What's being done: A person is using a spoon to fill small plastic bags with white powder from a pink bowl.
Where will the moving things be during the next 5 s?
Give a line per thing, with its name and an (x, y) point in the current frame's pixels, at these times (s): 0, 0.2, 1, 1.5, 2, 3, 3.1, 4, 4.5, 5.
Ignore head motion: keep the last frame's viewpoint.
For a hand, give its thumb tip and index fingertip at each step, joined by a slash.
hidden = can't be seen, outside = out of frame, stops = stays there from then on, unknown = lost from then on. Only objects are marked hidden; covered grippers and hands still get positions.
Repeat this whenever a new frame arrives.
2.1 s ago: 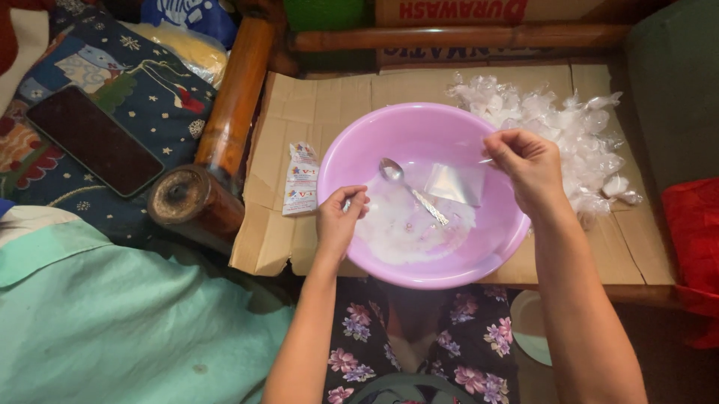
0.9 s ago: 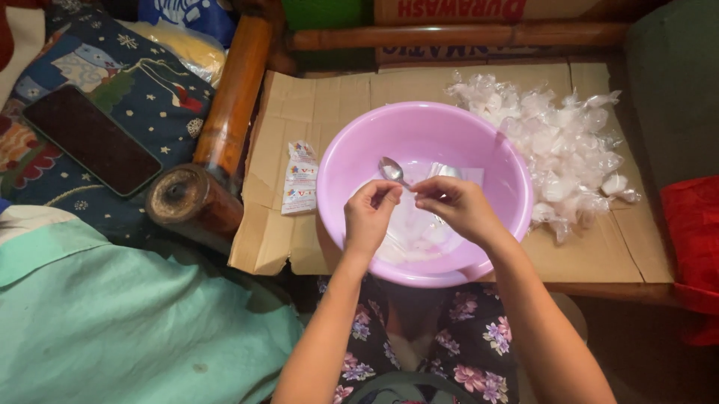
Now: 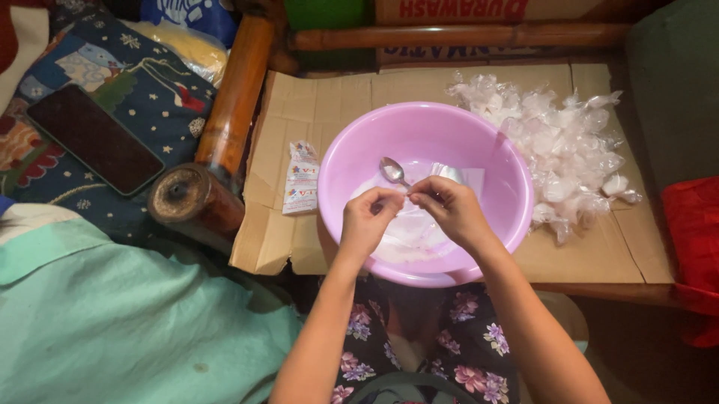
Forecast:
metal spoon: (406, 184) (406, 184) (406, 184) (406, 184) (406, 184) (406, 184) (406, 184) (406, 184) (409, 183) (426, 164)
small clear plastic bag: (406, 215) (406, 217) (407, 215) (393, 229) (410, 224) (408, 219) (408, 207) (369, 160) (319, 176) (342, 186)
left hand: (403, 202)/(403, 193) (400, 197)/(400, 222) (399, 203)/(392, 214) (389, 201)/(391, 206) (397, 206)/(400, 215) (408, 212)/(404, 206) (396, 204)/(393, 198) (351, 173)/(359, 160) (307, 195)/(304, 174) (330, 196)/(330, 190)
right hand: (408, 196)/(409, 193) (407, 194)/(411, 202) (410, 189)/(418, 191) (390, 222)/(399, 222) (417, 199)/(417, 202) (415, 206)/(415, 211) (421, 206)/(420, 211) (399, 178)/(401, 167) (421, 202)/(426, 191) (446, 161)/(448, 160)

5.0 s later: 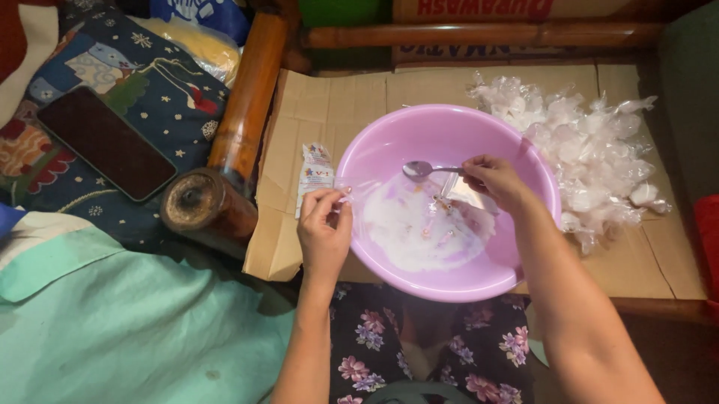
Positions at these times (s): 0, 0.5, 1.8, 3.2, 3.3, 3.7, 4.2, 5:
metal spoon: (445, 169) (426, 172) (521, 206) (444, 220) (462, 208) (496, 178) (489, 178) (473, 190)
small clear plastic bag: (359, 193) (378, 196) (447, 215) (385, 187) (393, 192) (435, 213) (430, 209) (396, 166)
left hand: (346, 204)/(347, 197) (356, 202)/(346, 188) (438, 198)/(437, 198) (367, 169)/(365, 166) (378, 172)/(375, 169) (428, 186)/(425, 185) (420, 186)/(417, 185) (383, 154)/(379, 151)
right hand: (463, 165)/(465, 163) (447, 160)/(446, 160) (570, 193)/(555, 194) (473, 193)/(466, 200) (502, 179)/(491, 188) (535, 161)/(521, 164) (533, 161)/(518, 168) (493, 191)/(494, 188)

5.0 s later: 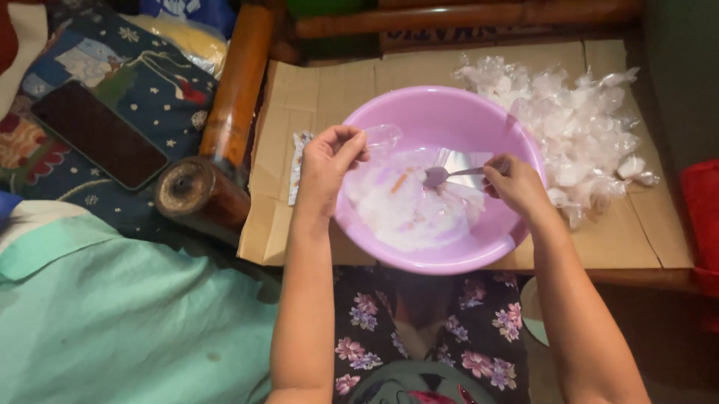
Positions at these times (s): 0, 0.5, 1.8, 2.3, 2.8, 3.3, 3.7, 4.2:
metal spoon: (462, 173) (413, 172) stops
small clear plastic bag: (379, 148) (434, 142) (396, 181) (410, 203) (450, 160) hidden hidden hidden
left hand: (365, 137)/(362, 135) (407, 171)/(383, 131) (398, 177)/(400, 172) (404, 198)/(404, 178) (397, 198)/(394, 186) (424, 228)/(427, 219) (420, 230)/(427, 222) (309, 193)/(306, 184)
right hand: (481, 172)/(482, 170) (412, 145)/(418, 137) (402, 194)/(406, 191) (413, 187)/(416, 179) (462, 142)/(461, 136) (630, 199)/(648, 228) (495, 171)/(504, 177) (453, 225)/(458, 212)

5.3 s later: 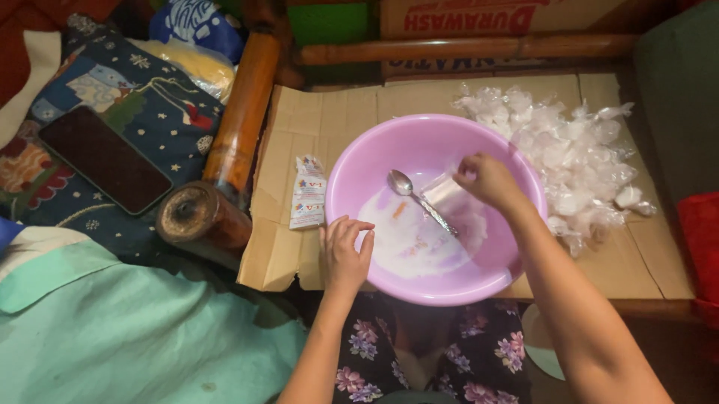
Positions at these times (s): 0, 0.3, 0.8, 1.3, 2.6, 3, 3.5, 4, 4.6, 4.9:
small clear plastic bag: hidden (440, 156) (402, 178) (398, 182) (395, 183) (395, 192) (400, 190) (405, 203) (416, 231) (417, 227)
folded stack of clear plastic bags: (446, 191) (437, 194) (440, 224) stops
left hand: (372, 234)/(371, 231) (402, 217)/(387, 199) (358, 162)/(362, 159) (305, 177)/(306, 174) (313, 189)/(319, 187) (319, 193)/(323, 191) (339, 196)/(343, 195) (411, 195)/(409, 176) (409, 209)/(408, 213) (416, 210)/(419, 221)
right hand: (458, 178)/(462, 174) (450, 183)/(453, 175) (449, 220)/(446, 185) (478, 170)/(478, 167) (467, 174)/(467, 175) (462, 172)/(459, 172) (451, 176)/(452, 178) (393, 231)/(391, 229) (429, 209)/(426, 192) (424, 202)/(425, 214)

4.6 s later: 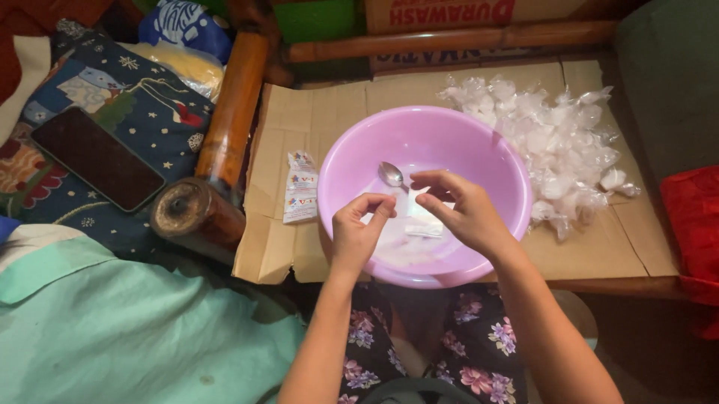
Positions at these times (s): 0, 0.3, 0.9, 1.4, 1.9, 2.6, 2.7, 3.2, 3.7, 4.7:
small clear plastic bag: (402, 222) (403, 219) (409, 224) (409, 222) (411, 221) (414, 220) (411, 220) (415, 219) (417, 234) (418, 231)
left hand: (394, 201)/(394, 205) (401, 202)/(404, 212) (407, 202)/(407, 201) (404, 200)/(405, 198) (406, 201)/(406, 200) (411, 200)/(414, 201) (405, 197)/(409, 202) (403, 201)/(410, 196) (421, 220)/(413, 214) (417, 223)/(414, 218)
right hand: (413, 200)/(410, 183) (409, 194)/(411, 205) (434, 186)/(424, 176) (413, 198)/(414, 197) (422, 207)/(418, 188) (418, 199)/(418, 202) (418, 200)/(416, 198) (421, 192)/(422, 199) (420, 189)/(427, 174) (414, 204)/(416, 205)

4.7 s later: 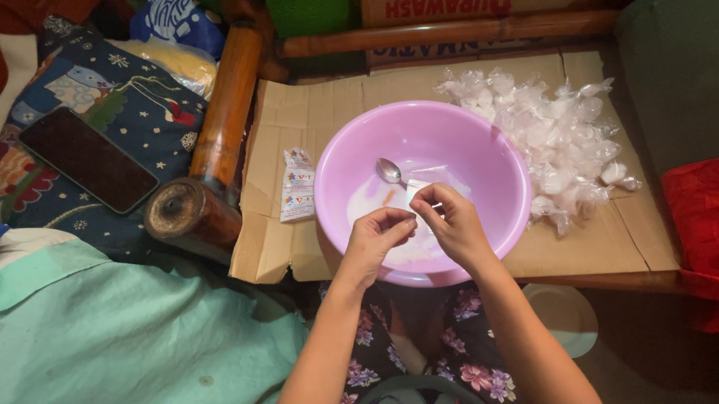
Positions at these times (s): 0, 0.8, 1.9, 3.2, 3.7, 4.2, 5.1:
metal spoon: (402, 184) (402, 184) (402, 184) (402, 184) (402, 184) (413, 186) (396, 151)
small clear plastic bag: (417, 229) (409, 235) (417, 222) (393, 207) (357, 162) (340, 184) (334, 186)
left hand: (416, 221)/(413, 215) (418, 222)/(406, 220) (400, 210)/(398, 216) (390, 207)/(387, 206) (351, 178)/(351, 158) (340, 196)/(325, 176) (339, 197)/(318, 176)
right hand: (412, 201)/(415, 202) (406, 217)/(408, 217) (430, 200)/(429, 201) (396, 201)/(403, 178) (395, 190)/(394, 165) (445, 201)/(436, 202) (408, 172)/(408, 166)

